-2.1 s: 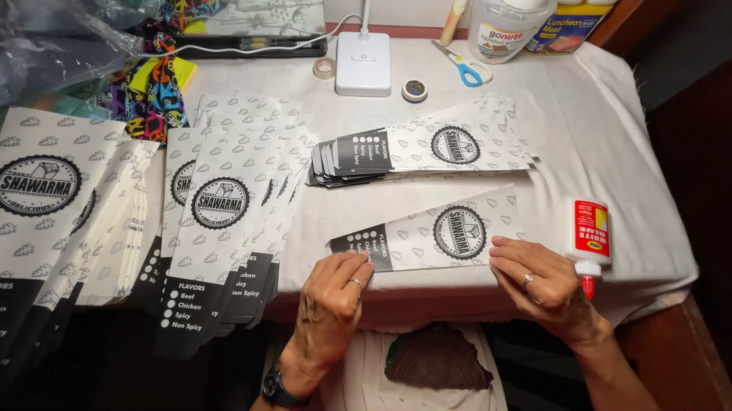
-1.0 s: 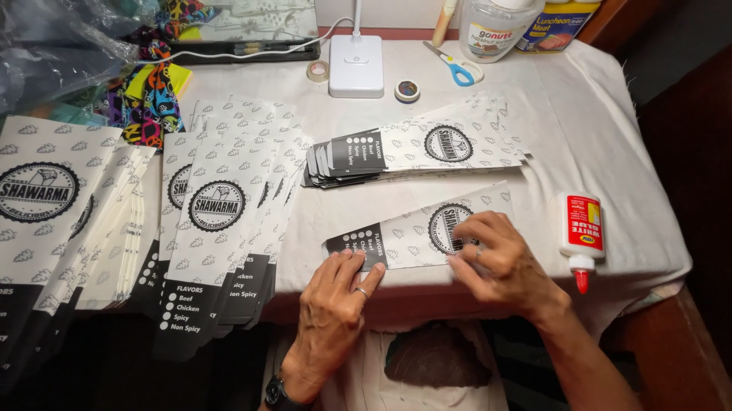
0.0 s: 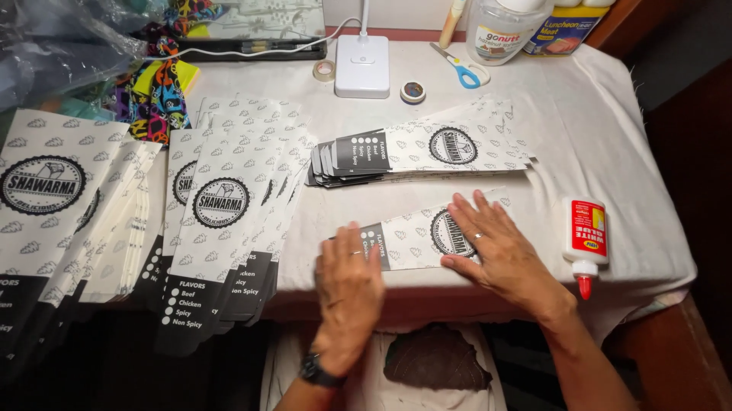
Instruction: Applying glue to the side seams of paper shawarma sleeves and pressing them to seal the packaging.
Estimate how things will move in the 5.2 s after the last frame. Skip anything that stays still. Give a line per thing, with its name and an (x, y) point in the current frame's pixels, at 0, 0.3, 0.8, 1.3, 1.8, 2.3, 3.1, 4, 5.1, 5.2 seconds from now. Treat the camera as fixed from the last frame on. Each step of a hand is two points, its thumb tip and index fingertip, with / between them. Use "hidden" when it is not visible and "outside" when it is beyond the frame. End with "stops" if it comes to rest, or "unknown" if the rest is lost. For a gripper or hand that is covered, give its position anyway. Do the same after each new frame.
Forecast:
white glue bottle with red nozzle: (587, 236) (587, 236) (587, 236) (587, 236) (587, 236) (587, 236) (580, 236) (620, 256) (561, 250) (584, 251)
printed paper shawarma sleeve: (423, 239) (424, 237) (424, 237) (426, 237) (423, 235) (410, 254) (214, 215) stops
printed paper shawarma sleeve: (427, 148) (427, 148) (427, 148) (427, 148) (427, 148) (430, 148) (427, 232) (428, 235) stops
left hand: (378, 248)/(356, 229) (364, 252)/(327, 227) (364, 254)/(329, 228) (427, 248)/(408, 216) (332, 269)/(299, 242) (347, 293)/(341, 259) (398, 261)/(402, 230) (402, 275)/(395, 255) (375, 232)/(382, 243) (395, 227)/(384, 234)
right hand: (440, 264)/(444, 206) (447, 225)/(487, 182) (475, 222)/(494, 185) (460, 234)/(497, 187) (459, 233)/(496, 190) (472, 174)/(462, 153) (565, 232)/(602, 213) (629, 261)/(660, 249) (555, 257)/(587, 248) (581, 255)/(614, 248)

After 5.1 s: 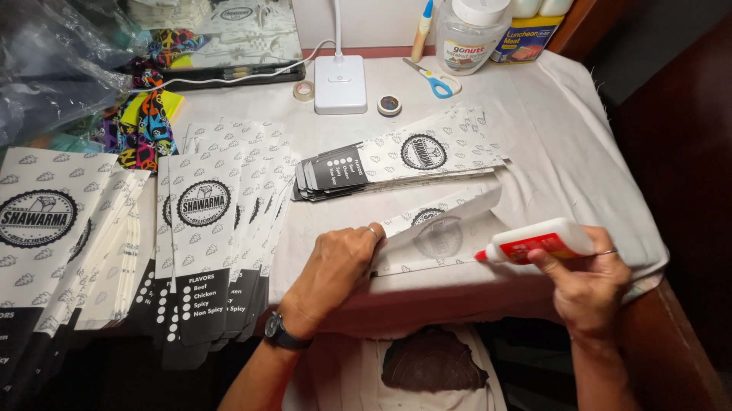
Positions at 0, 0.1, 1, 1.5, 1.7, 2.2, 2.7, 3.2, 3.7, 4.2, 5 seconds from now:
white glue bottle with red nozzle: (538, 244) (559, 243) (385, 262) (532, 220) (540, 226) stops
left hand: (361, 240)/(368, 250) (380, 233)/(370, 241) (376, 213)/(370, 218) (377, 261)/(377, 256) (361, 269)/(366, 245) (347, 276)/(354, 273) (353, 280)/(357, 272) (350, 275)/(361, 271) (349, 277)/(372, 270) (378, 263)/(385, 237) (348, 273)/(310, 249)
right hand: (533, 251)/(562, 240) (557, 247)/(587, 239) (383, 277)/(404, 253) (543, 207)/(567, 192) (544, 213)/(562, 187) (473, 263)/(469, 258) (473, 259)/(471, 256) (475, 258)/(472, 256) (429, 261)/(464, 259) (427, 266)/(421, 208) (406, 291)/(427, 202)

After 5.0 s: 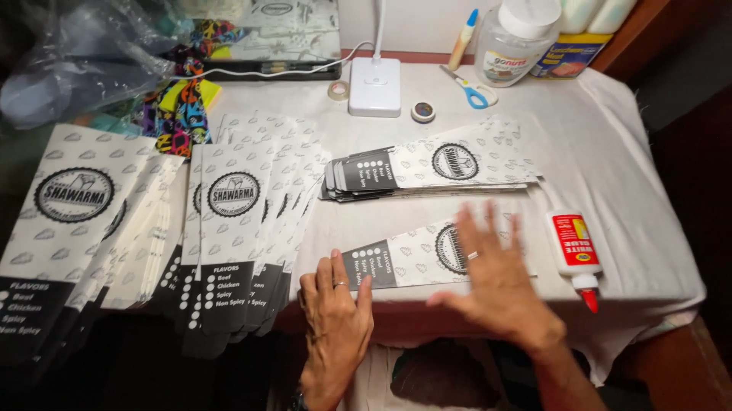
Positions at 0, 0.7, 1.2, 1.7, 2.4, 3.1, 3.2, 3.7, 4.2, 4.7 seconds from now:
white glue bottle with red nozzle: (575, 249) (575, 249) (575, 249) (575, 249) (576, 246) (661, 262) (663, 268) (671, 282) (609, 275) (537, 276)
printed paper shawarma sleeve: (431, 253) (431, 250) (434, 251) (372, 259) (240, 240) stops
printed paper shawarma sleeve: (429, 163) (429, 163) (429, 163) (430, 164) (444, 258) (445, 257) (447, 253) (450, 250) (448, 241) (441, 237)
left hand: (371, 279)/(335, 251) (376, 281)/(336, 251) (373, 276)/(352, 252) (327, 281)/(317, 254) (413, 295)/(412, 268) (418, 286)/(411, 272) (417, 277)/(410, 266) (416, 270)/(407, 272) (408, 253)/(399, 261) (399, 243)/(395, 256)
right hand: (428, 303)/(459, 215) (420, 321)/(444, 242) (519, 304)/(540, 274) (476, 190)/(466, 165) (583, 256)/(603, 233) (662, 275)/(654, 253) (664, 281)/(647, 266) (671, 291)/(678, 299) (604, 284)/(639, 280) (535, 288)/(559, 275)

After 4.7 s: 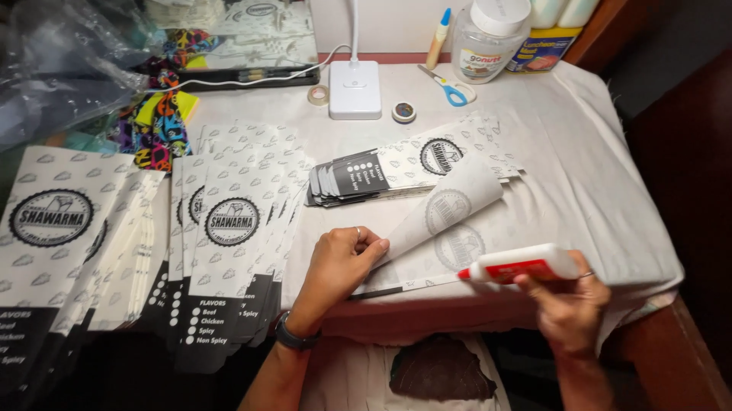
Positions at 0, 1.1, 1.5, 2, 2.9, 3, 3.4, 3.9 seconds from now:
white glue bottle with red nozzle: (520, 266) (569, 254) (566, 243) stops
printed paper shawarma sleeve: (426, 234) (427, 252) stops
left hand: (385, 243)/(381, 256) (394, 280)/(394, 272) (366, 287)/(372, 273) (360, 278)/(370, 273) (370, 278)/(377, 270) (369, 275)/(375, 274) (368, 282)/(392, 274) (355, 296)/(377, 276)
right hand: (519, 278)/(542, 264) (581, 242)/(596, 224) (497, 281)/(491, 273) (499, 281)/(494, 273) (514, 276)/(485, 270) (516, 276)/(485, 270) (505, 285)/(458, 270) (435, 268)/(438, 228)

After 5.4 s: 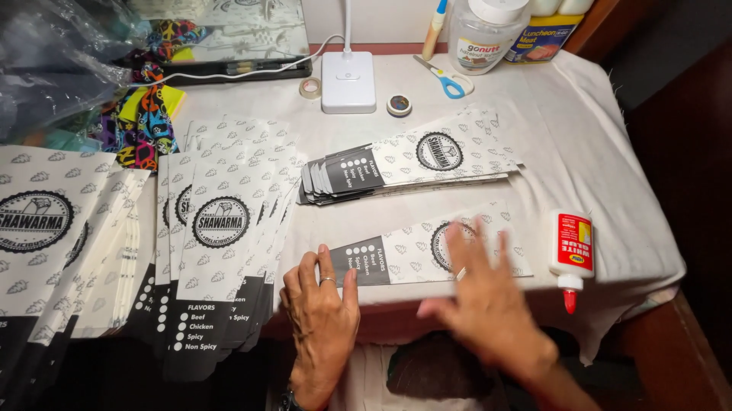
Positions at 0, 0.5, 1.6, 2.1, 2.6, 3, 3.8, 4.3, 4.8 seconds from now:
white glue bottle with red nozzle: (574, 251) (574, 251) (574, 251) (574, 251) (574, 251) (597, 236) (675, 264) (612, 268) (607, 260)
printed paper shawarma sleeve: (426, 251) (426, 251) (226, 253) stops
printed paper shawarma sleeve: (413, 158) (413, 158) (413, 159) (421, 204) (430, 251) (431, 256) (430, 250) stops
left hand: (354, 271)/(322, 248) (358, 286)/(377, 266) (261, 250)/(250, 236) (321, 267)/(317, 252) (389, 289)/(389, 264) (401, 298)/(389, 279) (384, 284)/(380, 289) (376, 279)/(377, 284) (373, 269)/(368, 273)
right hand: (417, 312)/(451, 231) (567, 266)/(586, 241) (467, 192)/(457, 175) (496, 236)/(456, 218) (540, 264)/(538, 253) (593, 256)/(615, 220) (685, 274)/outside (610, 273)/(652, 257) (604, 263)/(635, 260)

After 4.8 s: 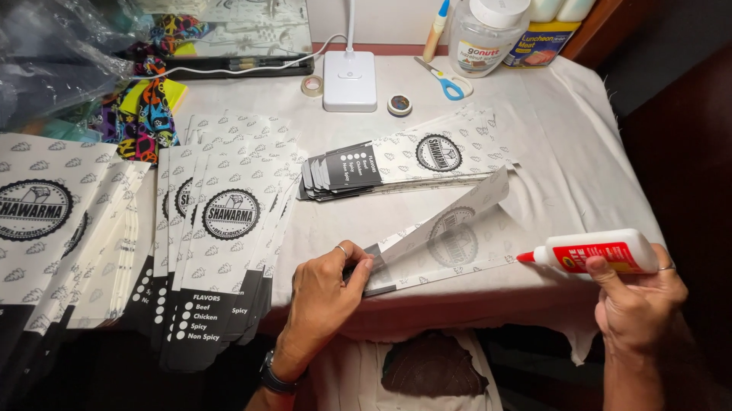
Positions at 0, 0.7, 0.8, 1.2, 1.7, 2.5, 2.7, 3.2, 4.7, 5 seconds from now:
white glue bottle with red nozzle: (595, 255) (414, 282) (393, 282) (573, 226) (592, 224) (592, 224) (592, 224) (592, 224) (592, 224) (593, 234)
printed paper shawarma sleeve: (426, 242) (419, 234) (417, 234) (420, 235) (427, 245) (423, 242) (419, 244) (421, 250) (213, 228) (213, 228)
printed paper shawarma sleeve: (412, 158) (412, 158) (412, 158) (412, 158) (412, 158) (412, 158) (412, 158) (410, 153) (432, 247) (433, 247)
left hand: (368, 261)/(362, 266) (360, 248)/(359, 257) (359, 247)/(358, 255) (362, 247)/(357, 249) (385, 280)/(380, 267) (393, 286)/(396, 270) (336, 300)/(365, 270) (418, 285)/(408, 254) (403, 282)/(396, 266) (398, 278)/(396, 268)
right hand: (592, 260)/(622, 258) (415, 296)/(432, 278) (394, 297)/(407, 277) (592, 216)/(590, 217) (553, 233)/(552, 230) (412, 314)/(410, 247) (450, 306)/(460, 244) (470, 187)/(464, 162) (557, 236)/(562, 224) (581, 248)/(613, 223)

